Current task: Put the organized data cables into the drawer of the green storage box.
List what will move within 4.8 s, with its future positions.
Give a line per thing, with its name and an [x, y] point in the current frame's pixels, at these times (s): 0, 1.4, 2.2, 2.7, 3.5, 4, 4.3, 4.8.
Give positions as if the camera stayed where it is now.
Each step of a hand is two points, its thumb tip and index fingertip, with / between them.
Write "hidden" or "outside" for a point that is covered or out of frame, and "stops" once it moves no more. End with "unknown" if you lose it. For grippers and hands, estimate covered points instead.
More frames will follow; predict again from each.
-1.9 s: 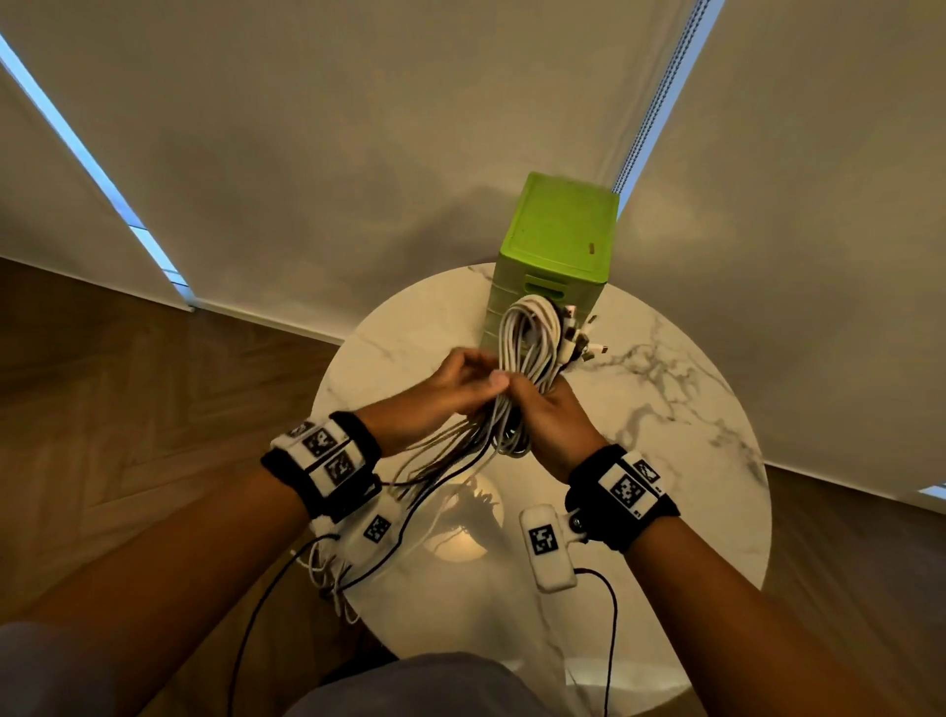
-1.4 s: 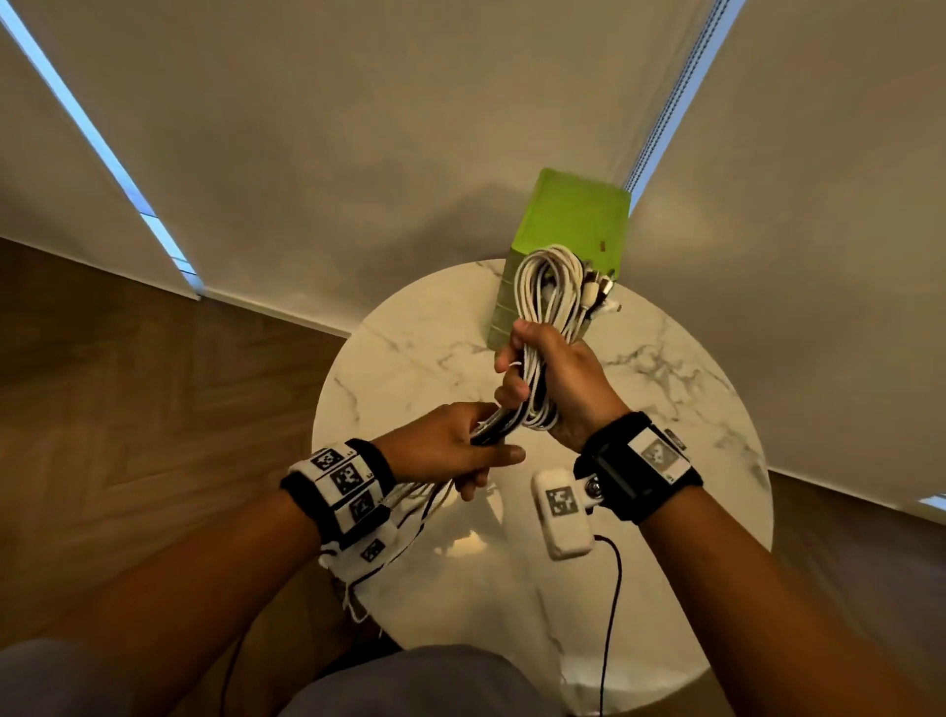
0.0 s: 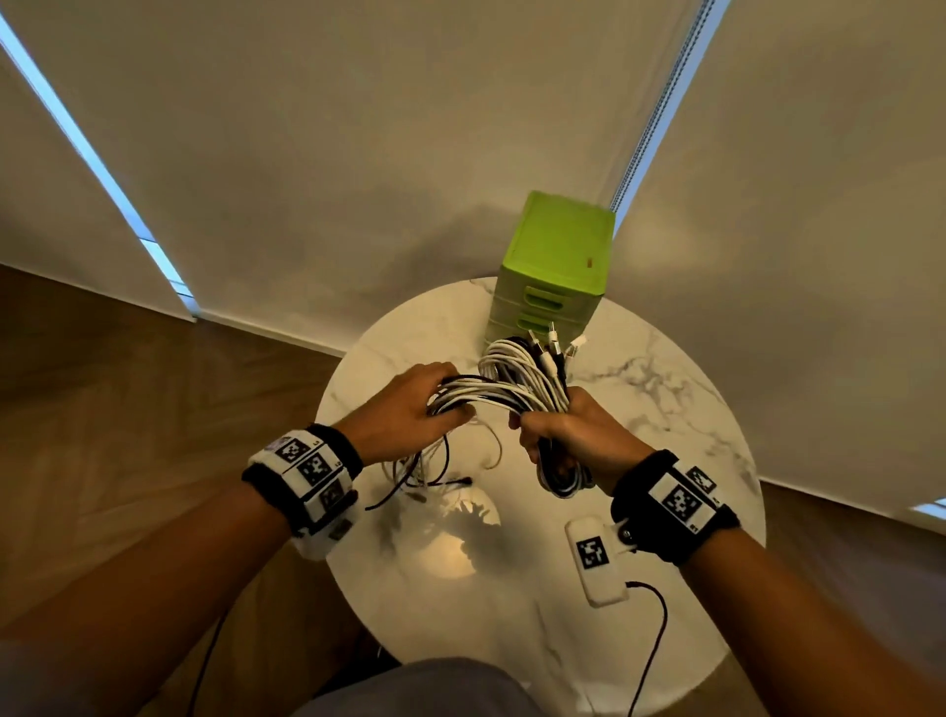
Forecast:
bundle of black and white data cables: [529, 396] [552, 388] [605, 338] [555, 396] [555, 406] [565, 412] [611, 397] [567, 430]
left hand: [472, 406]/[467, 396] [534, 463]/[514, 355] [509, 396]/[552, 449] [499, 375]/[500, 391] [513, 366]/[528, 369] [540, 383]/[557, 388] [500, 380]/[495, 364] [513, 375]/[532, 364]
right hand: [522, 429]/[519, 436] [517, 395]/[515, 395] [553, 344]/[556, 355] [519, 402]/[517, 408] [519, 434]/[503, 426] [532, 438]/[521, 423] [574, 418]/[560, 403] [536, 454]/[536, 445]

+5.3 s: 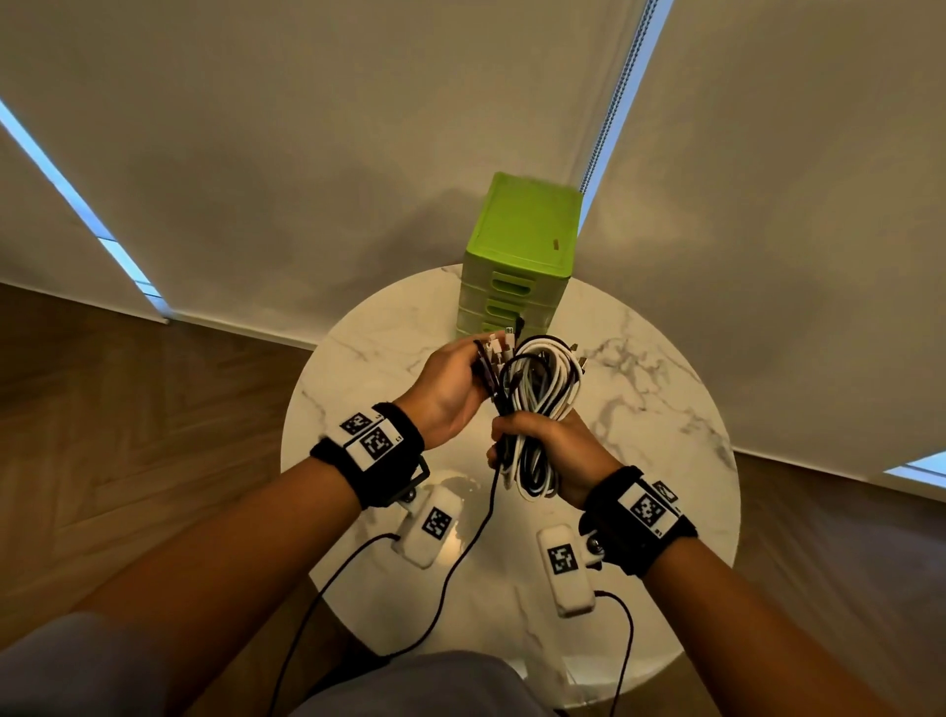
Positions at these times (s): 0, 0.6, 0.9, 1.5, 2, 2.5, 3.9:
bundle of black and white data cables: [534, 409] [556, 391] [567, 370] [541, 395] [508, 403] [533, 386] [518, 397]
left hand: [484, 351]/[505, 343] [475, 358]/[514, 393] [512, 459]/[505, 493] [473, 347]/[471, 342] [471, 311]/[463, 324] [464, 346]/[481, 358] [465, 318]/[468, 327]
right hand: [497, 427]/[496, 419] [510, 389]/[515, 404] [526, 366]/[529, 378] [498, 406]/[505, 416] [465, 428]/[464, 387] [493, 391]/[495, 399] [480, 415]/[485, 377]

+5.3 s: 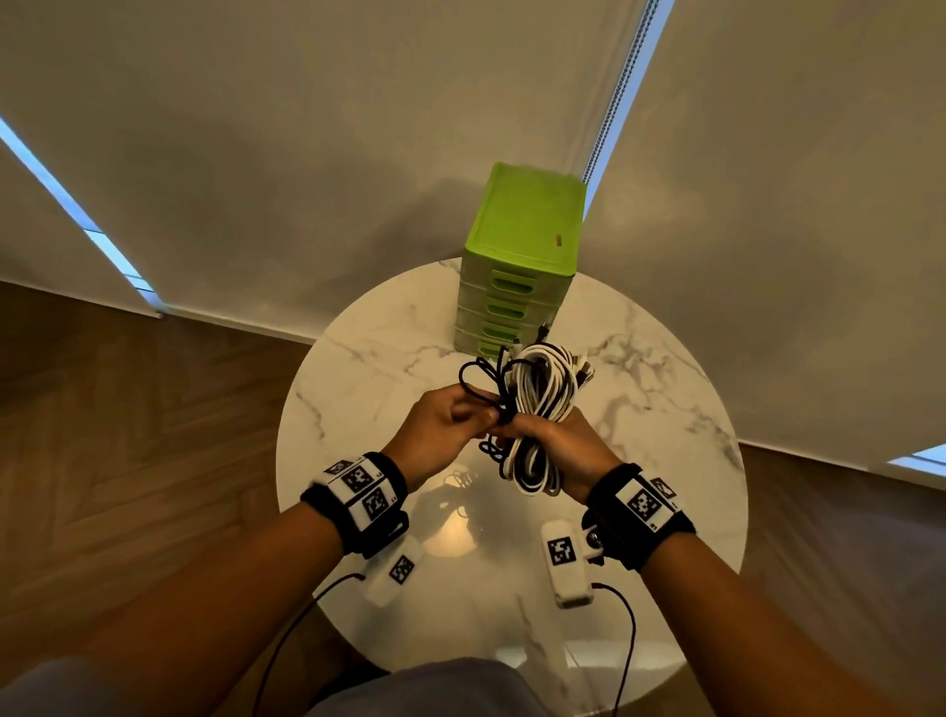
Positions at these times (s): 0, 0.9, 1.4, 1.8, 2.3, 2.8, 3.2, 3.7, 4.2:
bundle of black and white data cables: [534, 414] [579, 385] [561, 406] [522, 429] [488, 383] [479, 379] [481, 386] [482, 389] [477, 396]
translucent drawer with green handle: [482, 353] [496, 347] [486, 371] [478, 399] [477, 407] stops
left hand: [493, 416]/[498, 403] [495, 351]/[503, 354] [486, 396]/[499, 402] [479, 449]/[493, 452] [438, 418]/[434, 403] [454, 365]/[461, 357] [492, 374]/[497, 360] [492, 375]/[495, 368] [493, 376]/[511, 364]
right hand: [507, 430]/[498, 411] [551, 395]/[547, 388] [537, 417]/[531, 415] [502, 446]/[500, 435] [470, 392]/[478, 388] [456, 389]/[463, 387] [462, 382]/[479, 396] [462, 394]/[518, 372] [458, 402]/[505, 378]

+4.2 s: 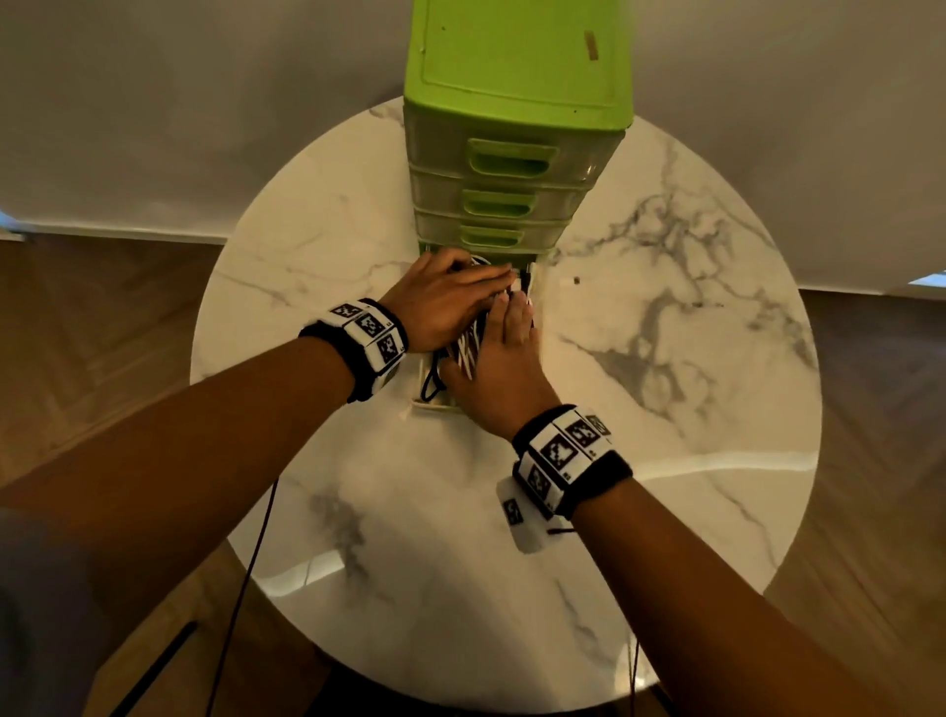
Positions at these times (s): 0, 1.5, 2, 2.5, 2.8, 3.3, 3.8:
bundle of black and white data cables: [470, 334] [461, 318] [463, 313] [455, 281] [471, 279] [483, 267] hidden
translucent drawer with green handle: [467, 350] [467, 350] [469, 334] [467, 299] [472, 301] [481, 286] [482, 258]
left hand: [490, 305]/[512, 276] [462, 281]/[401, 216] [466, 261]/[419, 197] [450, 233]/[420, 180] [447, 235]/[418, 183] [446, 251]/[416, 198] [439, 290]/[415, 207]
right hand: [445, 355]/[507, 301] [488, 303]/[500, 277] [464, 411]/[466, 298] [467, 349]/[470, 251] [514, 326]/[487, 296] [522, 302]/[572, 222] [529, 255]/[557, 218]

